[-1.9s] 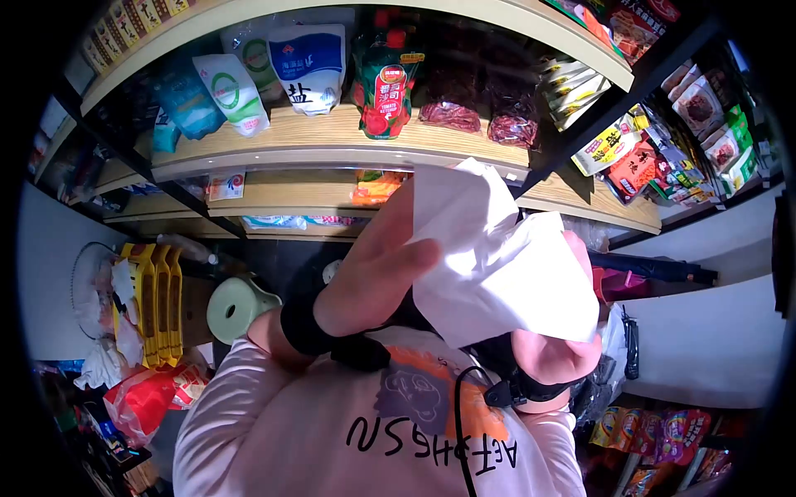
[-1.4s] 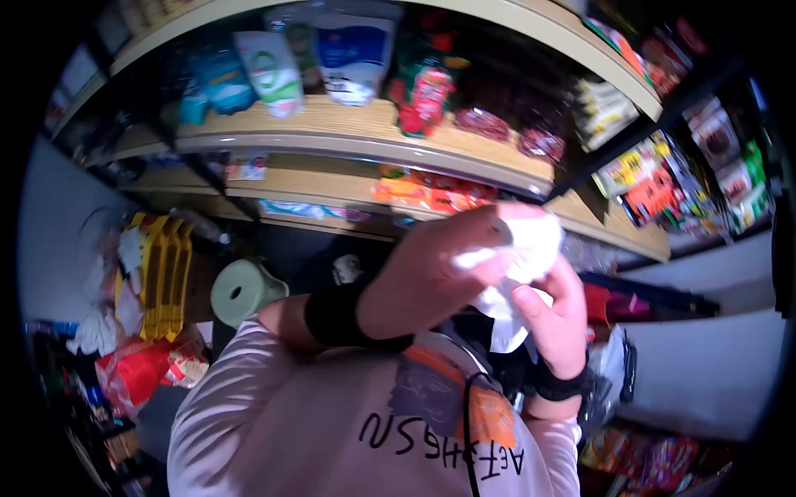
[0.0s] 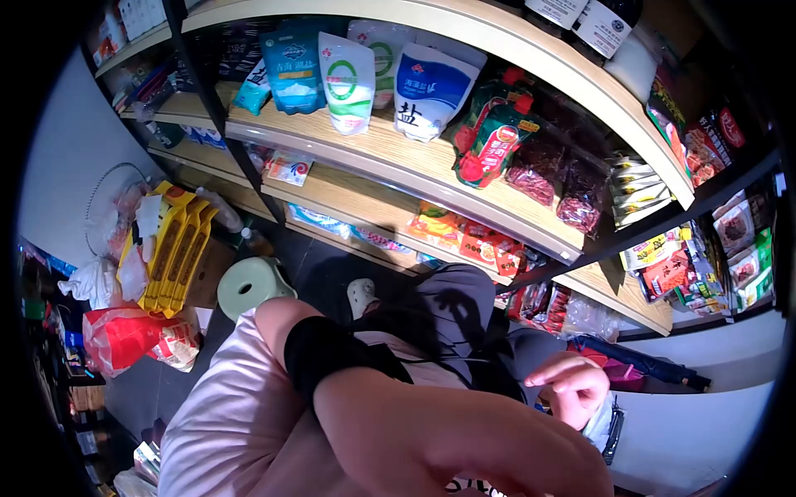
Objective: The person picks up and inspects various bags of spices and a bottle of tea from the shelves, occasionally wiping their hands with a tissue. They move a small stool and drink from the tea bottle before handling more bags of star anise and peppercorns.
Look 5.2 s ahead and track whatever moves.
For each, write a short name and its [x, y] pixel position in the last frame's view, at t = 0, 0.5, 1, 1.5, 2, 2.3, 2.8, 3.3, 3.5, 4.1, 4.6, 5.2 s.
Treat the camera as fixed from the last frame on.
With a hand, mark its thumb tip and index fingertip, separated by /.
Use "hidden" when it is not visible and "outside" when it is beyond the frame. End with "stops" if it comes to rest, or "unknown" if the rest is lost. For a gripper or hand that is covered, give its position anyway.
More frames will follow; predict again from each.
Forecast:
left hand: outside [386, 456]/outside [490, 402]/[580, 456] [460, 472]/[593, 438] [438, 454]/[582, 417] [448, 432]/[546, 433] [434, 442]/[496, 435] [402, 485]/[469, 460] [429, 474]/[462, 448] [449, 407]/[458, 381] [480, 342]/[457, 325] [425, 452]/[472, 465]
right hand: [555, 385]/[552, 388] [535, 365]/[530, 371] [520, 363]/[513, 368] [516, 363]/[507, 366] [509, 358]/[500, 361] [505, 358]/[497, 361] [498, 357]/[489, 360] [488, 357]/[478, 359] [483, 355]/[473, 357] [502, 341]/[490, 341] [491, 339]/[496, 329] [558, 473]/[548, 476]

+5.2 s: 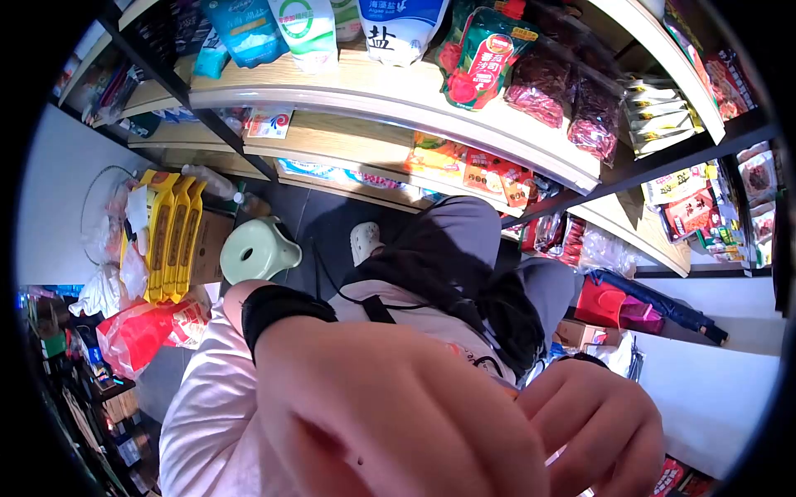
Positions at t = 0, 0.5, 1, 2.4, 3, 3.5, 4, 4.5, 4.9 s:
white paper tissue: hidden hidden hidden hidden [521, 329] [423, 233] [434, 237] [523, 289] hidden
left hand: outside outside outside/[569, 486] outside/[502, 480] [491, 319]/[512, 304] [374, 243]/[366, 246] [264, 168]/[274, 174] [235, 210]/[221, 206] [253, 199]/[245, 192]
right hand: outside [669, 468]/[606, 476] [619, 430]/[614, 422] [643, 384]/[547, 395] [543, 310]/[503, 267] [431, 232]/[437, 212] [451, 235]/[433, 230] [533, 275]/[530, 279] [528, 285]/[524, 289]

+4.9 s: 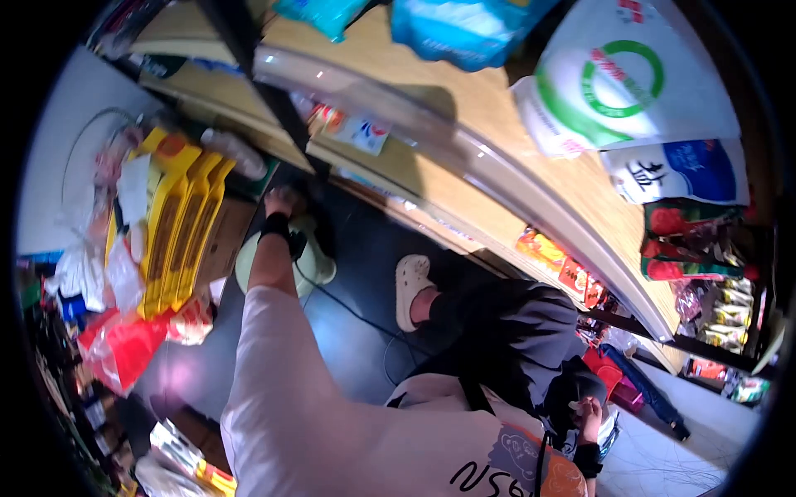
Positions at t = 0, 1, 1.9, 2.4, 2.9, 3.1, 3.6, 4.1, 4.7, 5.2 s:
clear plastic tea bottle with green neck label: [296, 199] [402, 319] outside [623, 435] [627, 444] [620, 448] [608, 457] [640, 476] hidden hidden
white bottle cap: hidden hidden [646, 490] [678, 440] [660, 463] [654, 467] [650, 483] hidden hidden hidden
left hand: [294, 200]/[283, 186] [408, 331]/[420, 314] outside/[667, 465] [596, 470]/[634, 418] [601, 467]/[639, 428] [589, 474]/[631, 430] [578, 483]/[617, 439] outside/[659, 458] unknown
right hand: [587, 401]/[583, 403] [596, 392]/[591, 386] [575, 485]/[610, 442] [657, 476]/[670, 430] [661, 469]/[656, 459] [653, 475]/[652, 461] [641, 493]/[647, 489] [658, 446]/[671, 425] [602, 392]/[594, 392] [601, 394]/[597, 390]

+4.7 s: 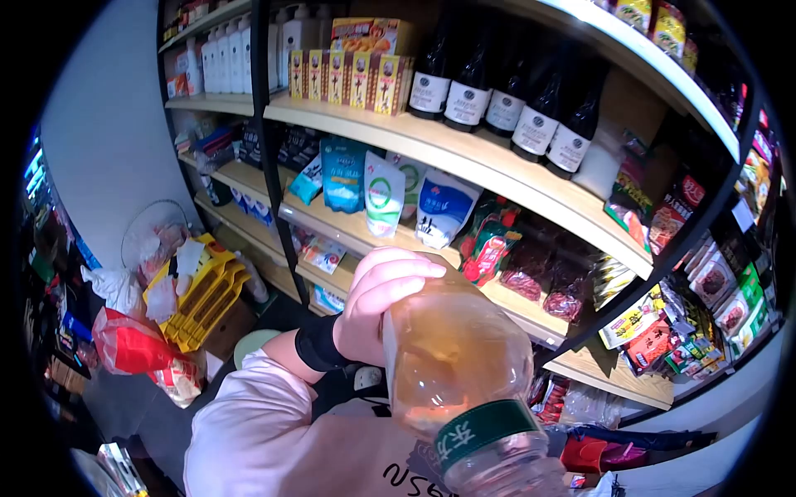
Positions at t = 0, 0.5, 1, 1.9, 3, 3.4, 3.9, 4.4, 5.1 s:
clear plastic tea bottle with green neck label: [458, 360] [486, 375] [548, 391] [559, 352] [515, 347] [463, 249] [434, 229] [409, 219] [403, 222]
left hand: [437, 327]/[418, 282] [467, 284]/[406, 260] [533, 268]/[472, 227] [542, 244]/[503, 200] [497, 302]/[482, 247] [454, 328]/[451, 229] [426, 261]/[429, 216] [376, 235]/[416, 213] [354, 240]/[415, 212]

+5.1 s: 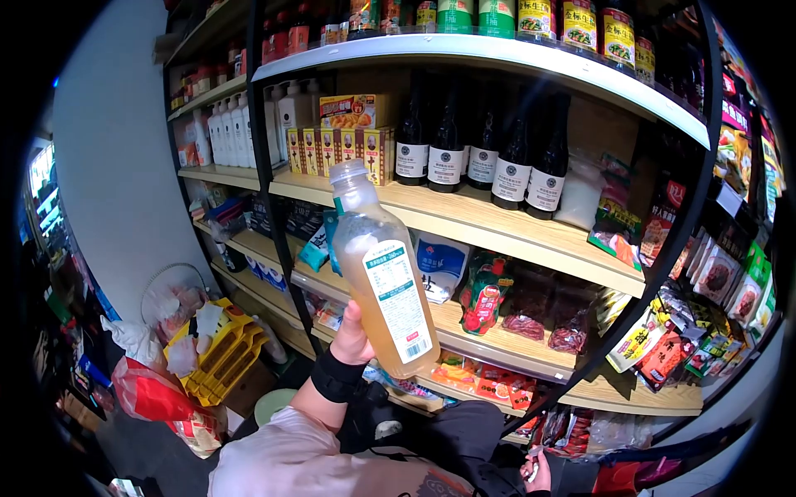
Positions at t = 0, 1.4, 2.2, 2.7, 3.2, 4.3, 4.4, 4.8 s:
clear plastic tea bottle with green neck label: [386, 283] [381, 280] [412, 301] [424, 394] [392, 382] [430, 382] [454, 384] [505, 430]
white bottle cap: [535, 451] [534, 452] [535, 451] hidden hidden hidden hidden [571, 461]
left hand: [344, 301]/[398, 273] [333, 291]/[404, 264] [420, 356]/[380, 279] [409, 353]/[372, 324] [376, 334]/[318, 312] [419, 356]/[387, 312] [438, 380]/[429, 310] [474, 454]/[500, 398]
right hand: [544, 450]/[536, 449] [543, 452]/[535, 448] [543, 453]/[536, 451] [544, 453]/[536, 451] [543, 455]/[537, 450] [563, 449]/[564, 440] [582, 448]/[589, 435] [564, 469]/[580, 443]

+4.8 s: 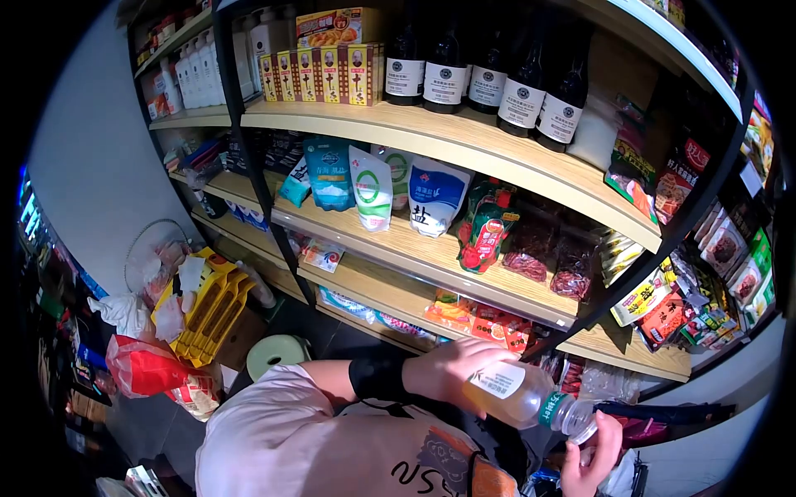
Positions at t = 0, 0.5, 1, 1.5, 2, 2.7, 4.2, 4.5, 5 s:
clear plastic tea bottle with green neck label: [516, 393] [505, 403] [503, 400] [497, 405] [485, 391] [396, 339] [277, 315] [286, 321] [284, 322]
white bottle cap: [585, 432] [567, 426] [565, 420] [549, 430] [520, 405] [406, 301] [260, 315] [273, 318] [272, 316]
left hand: [482, 420]/[511, 356] [463, 421]/[507, 375] [470, 424]/[509, 372] [460, 419]/[503, 382] [468, 412]/[499, 365] [410, 331]/[407, 306] [269, 312]/[260, 313] [280, 317]/[271, 314] [274, 319]/[275, 318]
right hand: [576, 439]/[596, 414] [574, 444]/[567, 419] [563, 431]/[575, 409] [532, 448]/[558, 420] [499, 414]/[517, 391] [448, 356]/[455, 320] [481, 374]/[475, 369] stops

